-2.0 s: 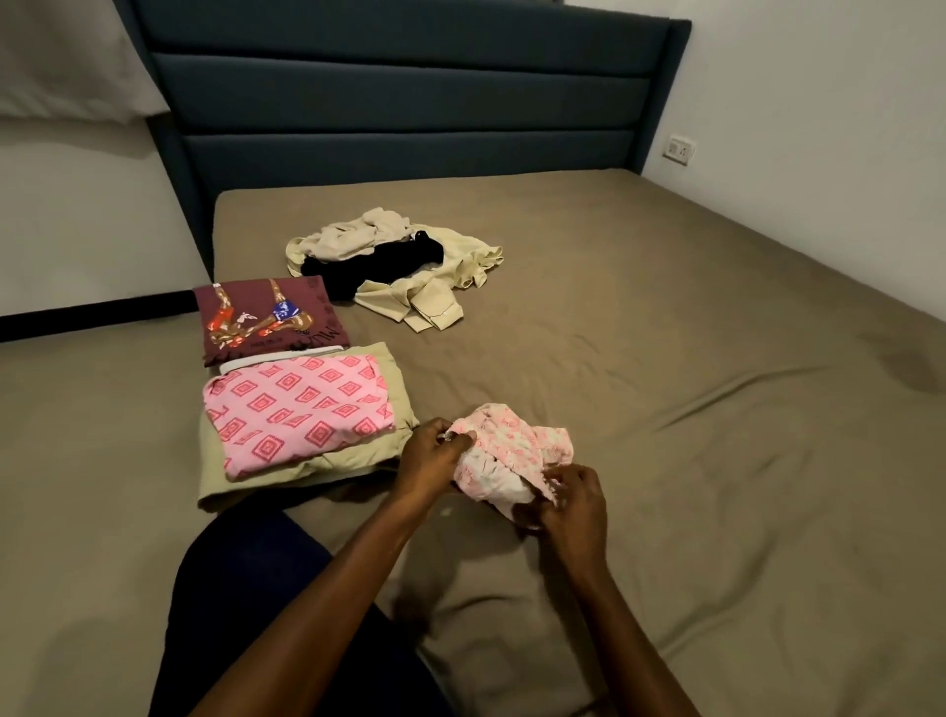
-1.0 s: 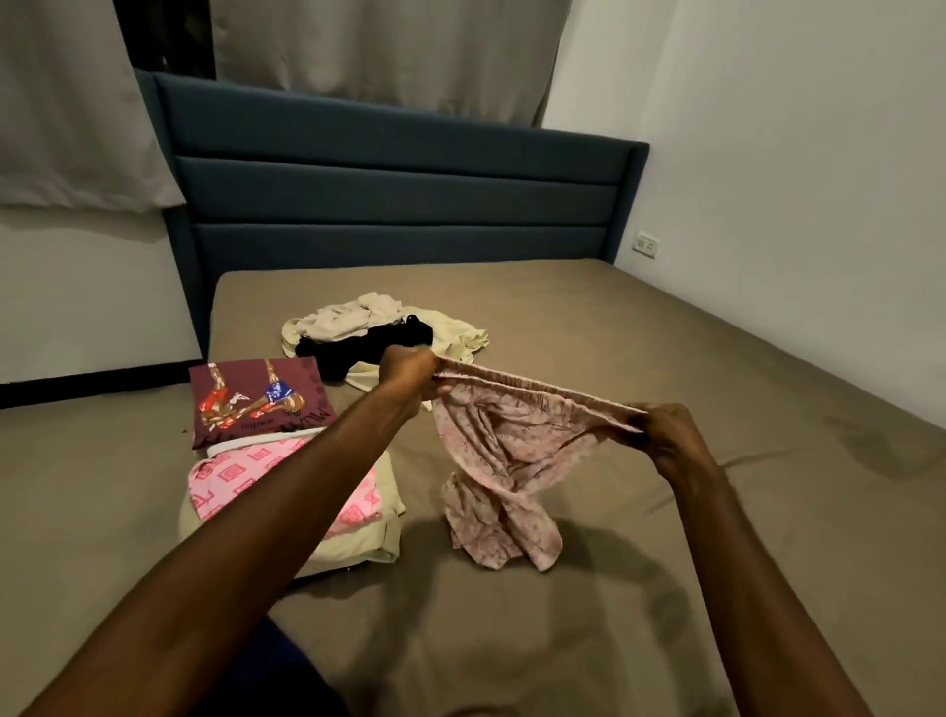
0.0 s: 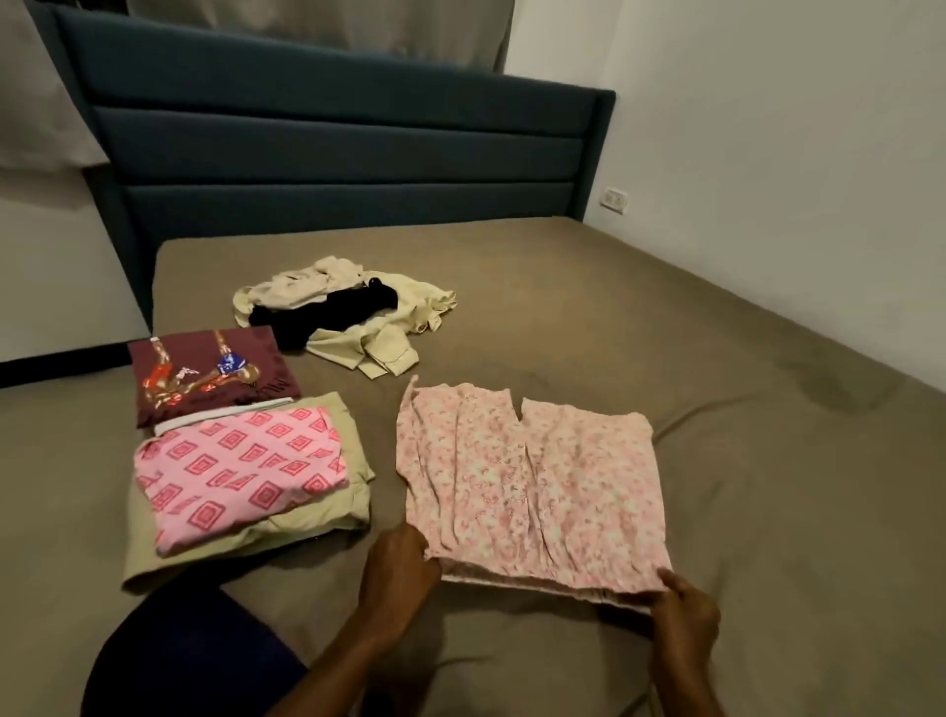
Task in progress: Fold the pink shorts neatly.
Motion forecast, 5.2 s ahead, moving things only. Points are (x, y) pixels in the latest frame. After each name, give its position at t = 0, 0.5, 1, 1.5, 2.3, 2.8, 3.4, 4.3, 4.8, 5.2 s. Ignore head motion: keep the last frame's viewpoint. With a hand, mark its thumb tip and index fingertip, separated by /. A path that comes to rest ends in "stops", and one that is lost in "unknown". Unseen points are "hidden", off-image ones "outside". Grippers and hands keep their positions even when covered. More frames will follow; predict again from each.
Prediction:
pink floral shorts: (529, 492) (529, 519) (530, 532) (529, 526) (538, 512) (541, 513) (587, 502) (610, 531) (606, 529) (599, 601)
left hand: (433, 563)/(425, 566) (445, 618)/(445, 570) (465, 644)/(455, 613) (441, 612)/(411, 595) (435, 617)/(419, 616) (432, 606)/(418, 610) (633, 559)/(619, 548) (544, 609)/(568, 554) (564, 621)/(594, 584) (569, 606)/(554, 630)
right hand: (649, 597)/(654, 562) (668, 674)/(666, 612) (686, 689)/(670, 654) (598, 608)/(619, 576) (365, 443)/(396, 416) (391, 404)/(399, 407) (619, 376)/(612, 378) (658, 562)/(674, 535) (655, 618)/(652, 580) (678, 630)/(655, 639)

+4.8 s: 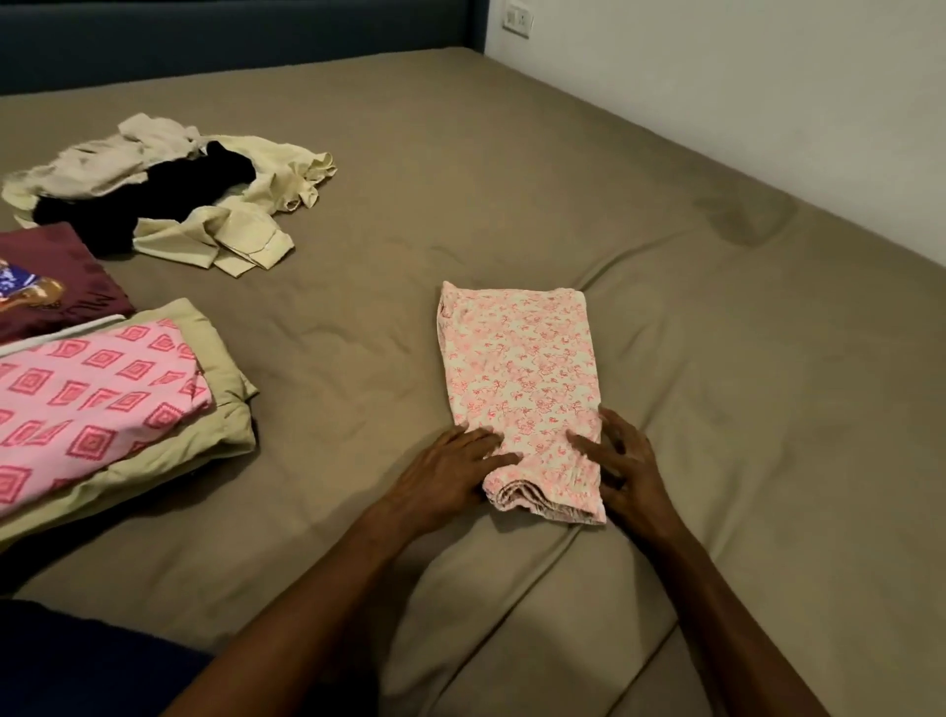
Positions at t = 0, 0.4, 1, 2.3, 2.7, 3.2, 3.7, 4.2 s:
pink floral shorts: (523, 399) (515, 473) (507, 444) (496, 445) (498, 446) (502, 441) (516, 459) (485, 469)
left hand: (488, 496)/(515, 454) (481, 490)/(466, 518) (455, 443)/(448, 435) (397, 505)/(377, 502) (410, 524)/(385, 505) (419, 505)/(422, 477) (387, 352)/(394, 375) (352, 448)/(363, 468)
right hand: (576, 472)/(572, 438) (595, 485)/(573, 498) (560, 429)/(563, 443) (610, 506)/(607, 493) (598, 522)/(608, 485) (584, 504)/(575, 483) (630, 352)/(616, 355) (586, 421)/(572, 437)

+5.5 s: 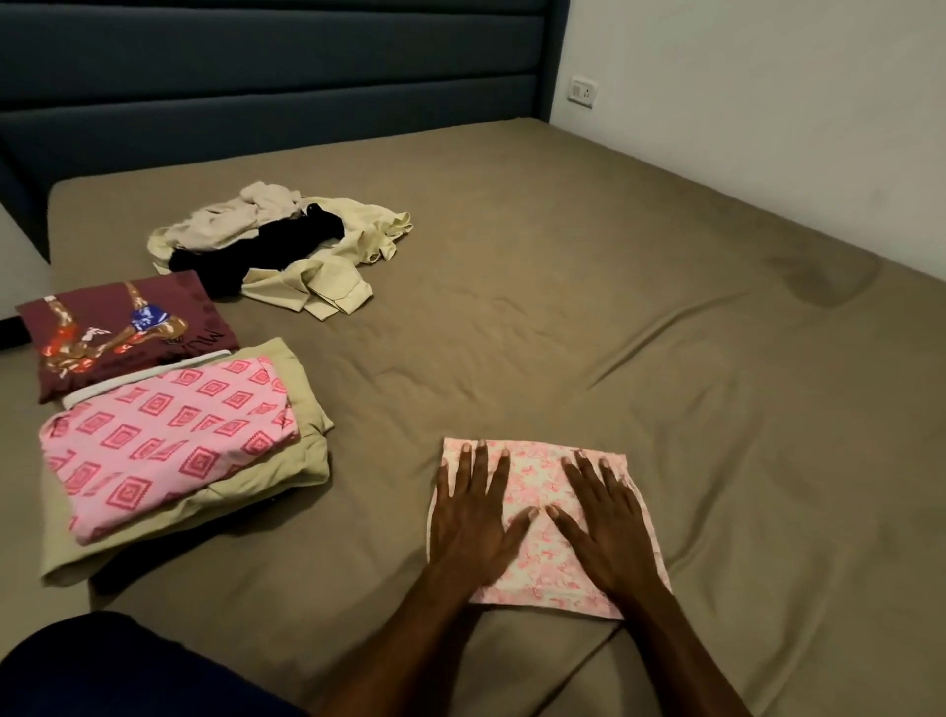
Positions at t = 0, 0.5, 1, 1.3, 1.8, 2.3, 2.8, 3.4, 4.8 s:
pink floral shorts: (542, 525) (540, 524) (545, 526) (547, 524) (480, 477) (204, 401) (189, 421) (187, 431) (187, 431)
left hand: (527, 508)/(498, 456) (456, 488)/(423, 476) (472, 507)/(467, 504) (485, 499)/(483, 496) (412, 464)/(415, 452) (101, 414)/(107, 399) (90, 456)/(90, 441) (165, 406)/(121, 395) (249, 314)/(235, 295)
right hand: (557, 507)/(571, 461) (629, 489)/(635, 489) (620, 493)/(614, 511) (630, 489)/(601, 494) (555, 432)/(527, 434) (266, 331)/(254, 347) (258, 400)/(259, 387) (184, 410)/(215, 369) (251, 279)/(253, 279)

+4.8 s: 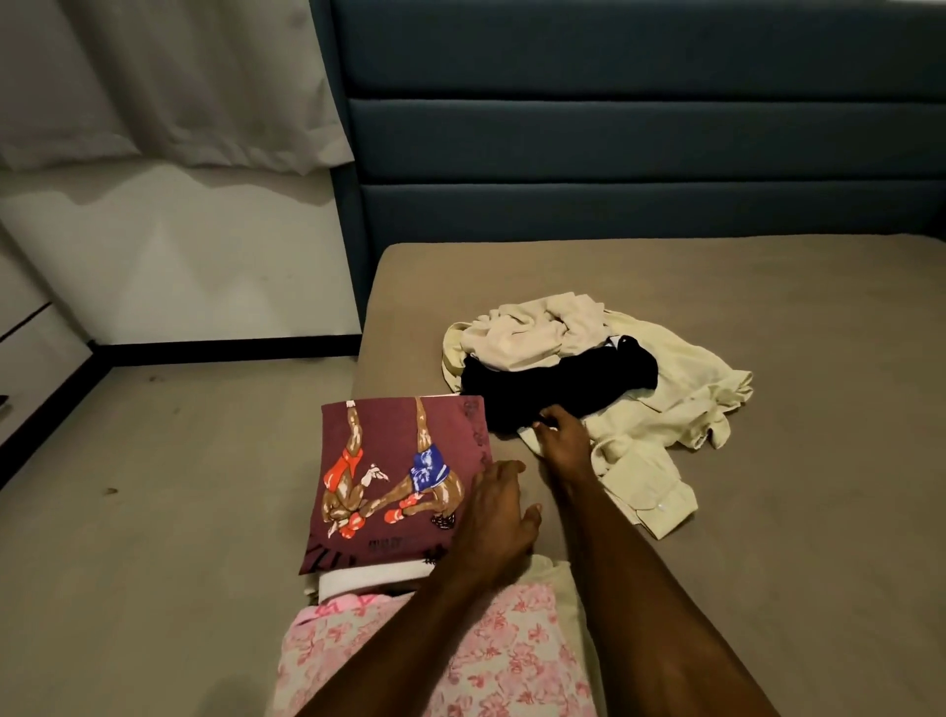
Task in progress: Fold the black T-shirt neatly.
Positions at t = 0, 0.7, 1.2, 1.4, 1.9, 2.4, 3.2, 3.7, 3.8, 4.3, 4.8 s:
black T-shirt with white print: (559, 384) (717, 563) outside outside outside outside outside outside outside hidden hidden
left hand: (537, 504)/(524, 464) (721, 589)/(677, 514) outside outside outside outside outside outside outside unknown
right hand: (537, 423)/(537, 421) (865, 673)/(814, 618) outside outside outside outside outside outside outside unknown

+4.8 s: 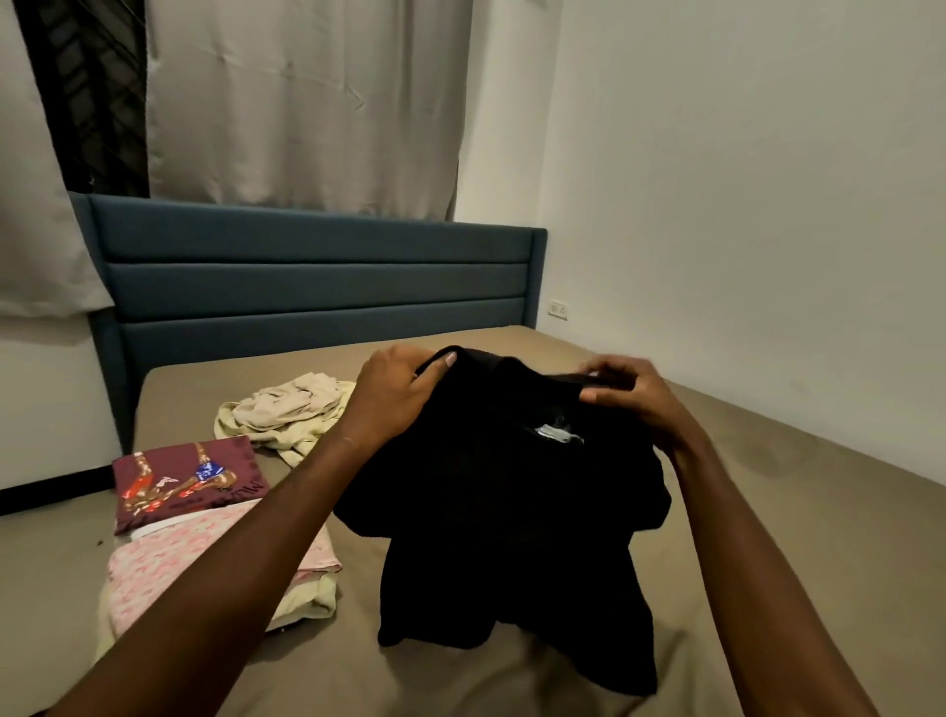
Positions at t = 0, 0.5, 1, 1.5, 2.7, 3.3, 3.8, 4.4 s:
black T-shirt with white print: (510, 510) (472, 610) (481, 546) (522, 459) (523, 580) (517, 567) (518, 581) (514, 580)
left hand: (452, 351)/(426, 388) (405, 498)/(391, 522) (404, 432)/(420, 450) (444, 282)/(465, 312) (429, 676)/(445, 663) (432, 641)/(408, 671) (424, 655)/(388, 690) (409, 655)/(401, 674)
right hand: (582, 396)/(579, 379) (551, 537)/(567, 560) (599, 452)/(594, 451) (691, 280)/(672, 292) (594, 694)/(605, 620) (639, 662)/(631, 666) (661, 704)/(651, 699) (651, 698)/(639, 689)

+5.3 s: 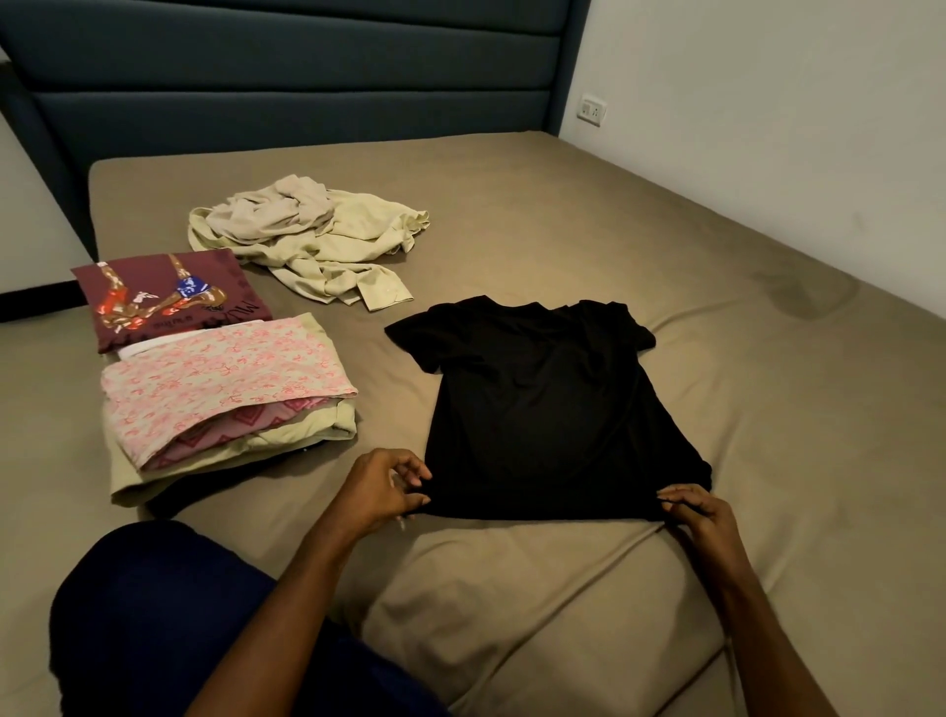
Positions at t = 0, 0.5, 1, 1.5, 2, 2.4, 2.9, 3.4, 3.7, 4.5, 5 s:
black T-shirt with white print: (544, 411) (545, 411) (544, 412) (551, 414) (537, 410) (544, 403) (558, 334) (595, 99) (619, 181) (567, 451) (565, 453)
left hand: (425, 503)/(426, 483) (421, 488)/(423, 480) (415, 475)/(429, 468) (431, 502)/(426, 481) (396, 484)/(411, 472) (369, 458)/(399, 442) (401, 287)/(421, 276) outside (439, 137)/(470, 127) (371, 532)/(383, 543) (381, 504)/(384, 512)
right hand: (664, 510)/(657, 505) (647, 511)/(653, 507) (624, 498)/(651, 507) (439, 507)/(445, 479) (655, 497)/(649, 471) (730, 486)/(722, 474) (732, 340)/(729, 321) (814, 29)/(821, 3) (810, 200)/(816, 166) (763, 577)/(738, 545) (741, 513)/(730, 509)

